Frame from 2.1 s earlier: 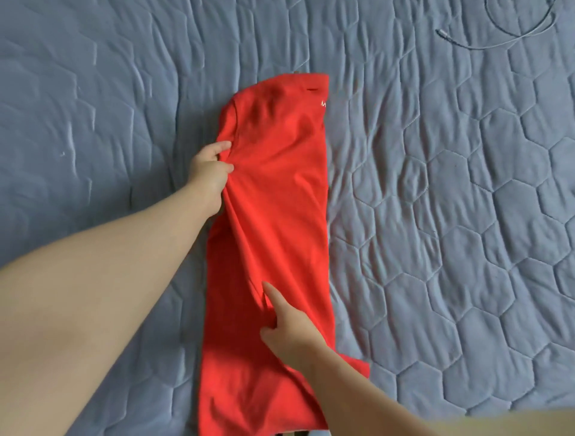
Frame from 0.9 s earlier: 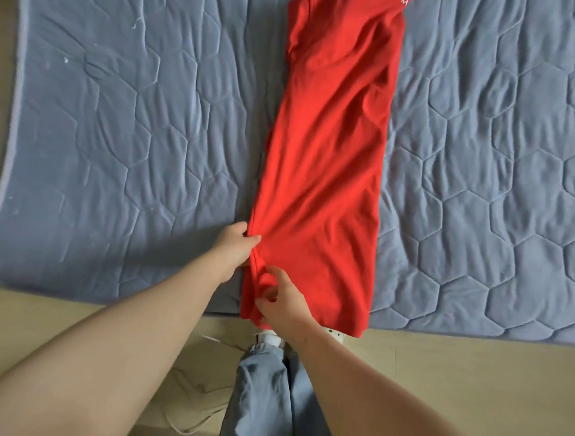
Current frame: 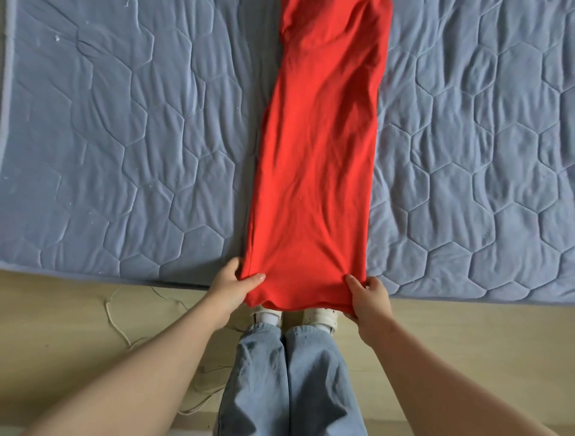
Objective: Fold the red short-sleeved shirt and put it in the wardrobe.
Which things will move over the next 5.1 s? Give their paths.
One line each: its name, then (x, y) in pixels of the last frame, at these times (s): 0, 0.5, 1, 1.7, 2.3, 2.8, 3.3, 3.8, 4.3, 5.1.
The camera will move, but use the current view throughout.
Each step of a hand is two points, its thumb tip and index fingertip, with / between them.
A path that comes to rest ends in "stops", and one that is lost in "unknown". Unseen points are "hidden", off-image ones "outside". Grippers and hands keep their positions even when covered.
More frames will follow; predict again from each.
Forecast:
red short-sleeved shirt: (319, 148) (325, 187) (321, 227) (334, 119) (331, 132) (340, 115) (339, 105) (347, 93) (337, 180) (332, 178)
left hand: (264, 272)/(254, 261) (250, 349)/(253, 323) (241, 302)/(241, 273) (315, 54)/(284, 38) (305, 79)/(299, 84) (304, 51)/(293, 42) (310, 80)/(303, 86) (303, 100)/(291, 115) (297, 163)/(283, 160) (315, 174)/(309, 147)
right hand: (346, 273)/(347, 281) (361, 330)/(365, 348) (345, 343)/(345, 350) (418, 90)/(421, 98) (377, 91)/(395, 92) (415, 75)/(416, 74) (373, 104)/(381, 98) (393, 99)/(400, 108) (378, 174)/(385, 183) (342, 186)/(349, 164)

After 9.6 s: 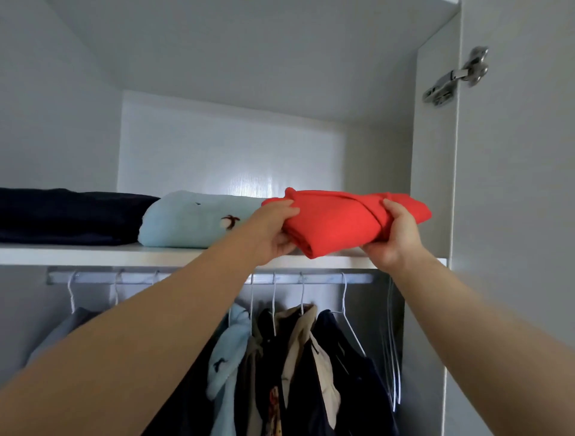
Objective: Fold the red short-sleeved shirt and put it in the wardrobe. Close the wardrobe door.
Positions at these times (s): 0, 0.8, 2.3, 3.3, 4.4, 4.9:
red short-sleeved shirt: (343, 221) (351, 235) (319, 225) (331, 236) stops
left hand: (300, 210)/(298, 199) (327, 227)/(326, 232) (276, 222)/(273, 208) (214, 251)/(225, 246) unknown
right hand: (374, 198)/(367, 201) (361, 198)/(361, 194) (306, 238)/(288, 225) (261, 252)/(263, 254) unknown

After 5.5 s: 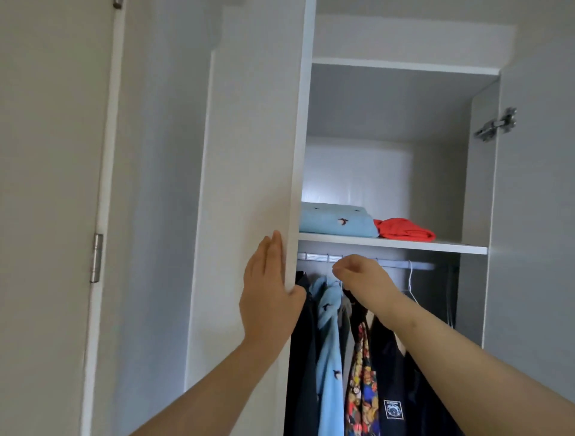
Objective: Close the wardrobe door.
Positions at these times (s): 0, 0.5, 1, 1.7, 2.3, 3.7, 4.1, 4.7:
white wardrobe door: (247, 229) (262, 231) (255, 229) (263, 244) stops
white wardrobe door: (535, 238) (535, 238) (535, 238) (535, 238) outside (470, 251) (438, 251) (440, 252)
left hand: (296, 277)/(273, 228) (351, 268)/(336, 230) (345, 281)/(335, 244) (462, 255)/(452, 227) outside (461, 268)/(456, 254) (356, 262)/(359, 252) (329, 271)/(328, 243)
right hand: (332, 265)/(330, 269) (392, 275)/(388, 275) (379, 270)/(376, 271) (506, 261)/(500, 248) outside (514, 353)/(508, 357) (398, 308)/(397, 314) (360, 284)/(358, 288)

